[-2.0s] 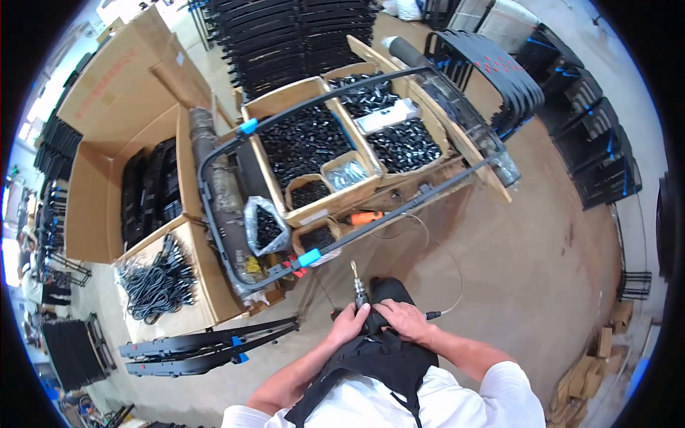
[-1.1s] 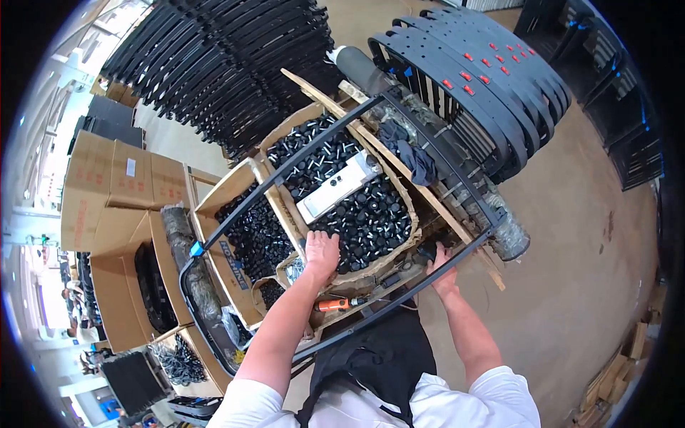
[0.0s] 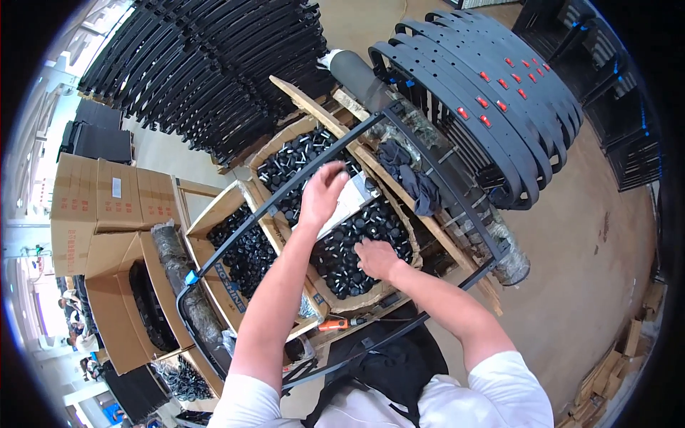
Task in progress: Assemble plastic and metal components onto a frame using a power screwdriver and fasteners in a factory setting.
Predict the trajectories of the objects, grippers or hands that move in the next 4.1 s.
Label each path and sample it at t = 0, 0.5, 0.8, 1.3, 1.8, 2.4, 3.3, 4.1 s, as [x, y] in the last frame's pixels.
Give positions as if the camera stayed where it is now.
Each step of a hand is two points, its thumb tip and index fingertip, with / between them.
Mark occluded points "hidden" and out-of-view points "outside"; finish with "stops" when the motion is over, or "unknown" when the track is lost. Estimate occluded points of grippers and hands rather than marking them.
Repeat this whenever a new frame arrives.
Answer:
black threaded foot knob: [345, 169] [377, 109] stops
black threaded foot knob: hidden [430, 275] [461, 272] [493, 271] [501, 273] [504, 264] [503, 258] [504, 268]
left hand: [351, 176]/[348, 165] [378, 114]/[376, 105] [376, 117]/[381, 104] [379, 115]/[381, 104] [384, 117]/[382, 104] [387, 114]/[385, 103] [386, 112]/[387, 104] [383, 111]/[387, 101]
right hand: [365, 260]/[367, 254] [428, 283]/[424, 272] [462, 281]/[459, 267] [494, 282]/[496, 266] [501, 284]/[504, 269] [498, 266]/[505, 260] [498, 265]/[512, 260] [511, 286]/[515, 278]

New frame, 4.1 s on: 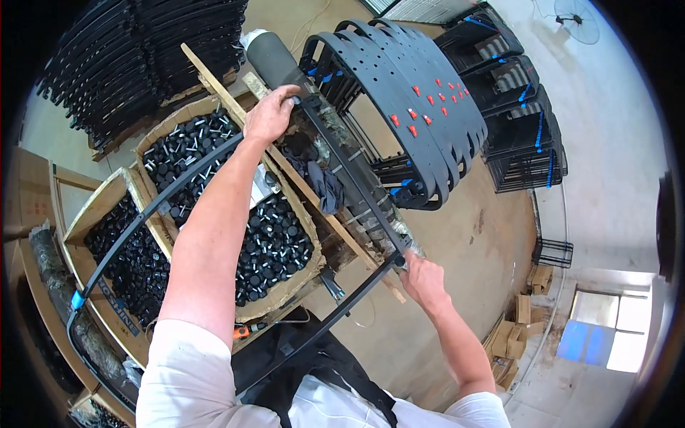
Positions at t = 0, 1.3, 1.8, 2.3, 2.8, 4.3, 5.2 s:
black threaded knob: hidden hidden hidden hidden hidden [165, 147] [146, 203]
left hand: [291, 102]/[297, 92] [305, 105]/[291, 73] [310, 111]/[289, 108] [187, 111]/[185, 108] [172, 162]/[180, 149] [219, 370]/[211, 354] [227, 372]/[222, 357]
right hand: [410, 275]/[412, 267] [398, 257]/[409, 270] [396, 259]/[408, 263] [395, 258]/[407, 262] [398, 259]/[410, 261] [161, 154]/[161, 147] [153, 208]/[142, 203]

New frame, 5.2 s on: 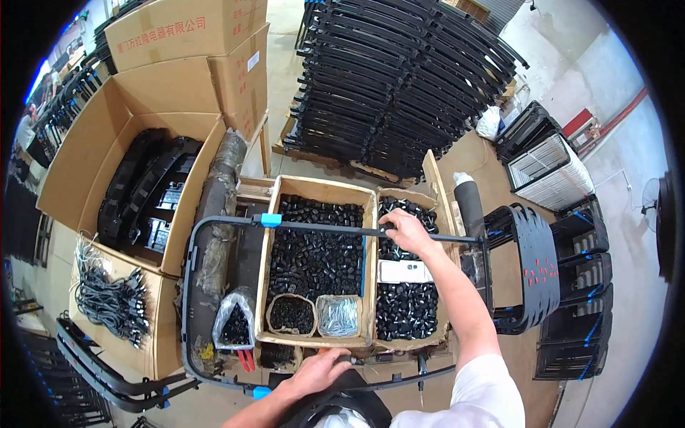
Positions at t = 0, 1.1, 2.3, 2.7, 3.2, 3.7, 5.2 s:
black threaded knob: [346, 360] [363, 387] hidden hidden hidden [393, 380] [391, 382]
black threaded knob: [386, 226] [374, 205] [379, 219] [380, 213] stops
left hand: [347, 367]/[346, 355] [364, 394]/[363, 381] [385, 385]/[389, 378] [396, 383]/[394, 377] [392, 389]/[394, 375] stops
right hand: [389, 232]/[383, 223] [370, 212]/[376, 205] [381, 220]/[389, 218] [378, 214]/[391, 207] [393, 226]/[395, 211] [395, 223]/[394, 216] [393, 220]/[392, 215]

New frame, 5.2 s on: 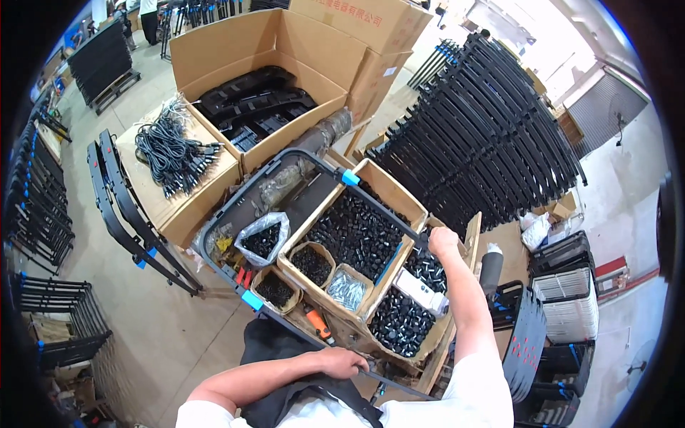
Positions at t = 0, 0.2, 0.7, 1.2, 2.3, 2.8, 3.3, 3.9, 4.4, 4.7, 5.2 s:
coiled black cable: hidden hidden hidden [178, 176] [131, 73] [200, 173] [287, 278] [288, 277] [291, 285] [286, 294] [291, 312]
left hand: [358, 371]/[367, 370] [365, 375]/[370, 368] [343, 332]/[353, 314] [185, 182]/[182, 177] [138, 78]/[141, 84] [199, 185]/[206, 196] [274, 294]/[274, 296] [273, 293]/[271, 293] [273, 300]/[269, 312] [277, 300]/[272, 315] [266, 331]/[254, 335]
right hand: [431, 243]/[432, 241] [425, 241]/[429, 233] [420, 236]/[430, 232] [354, 363]/[363, 360] [376, 375]/[386, 366] [373, 379]/[379, 371] [369, 376]/[372, 373] [356, 367]/[365, 363] [336, 285]/[324, 283] [368, 271]/[354, 268] [413, 267]/[398, 263]

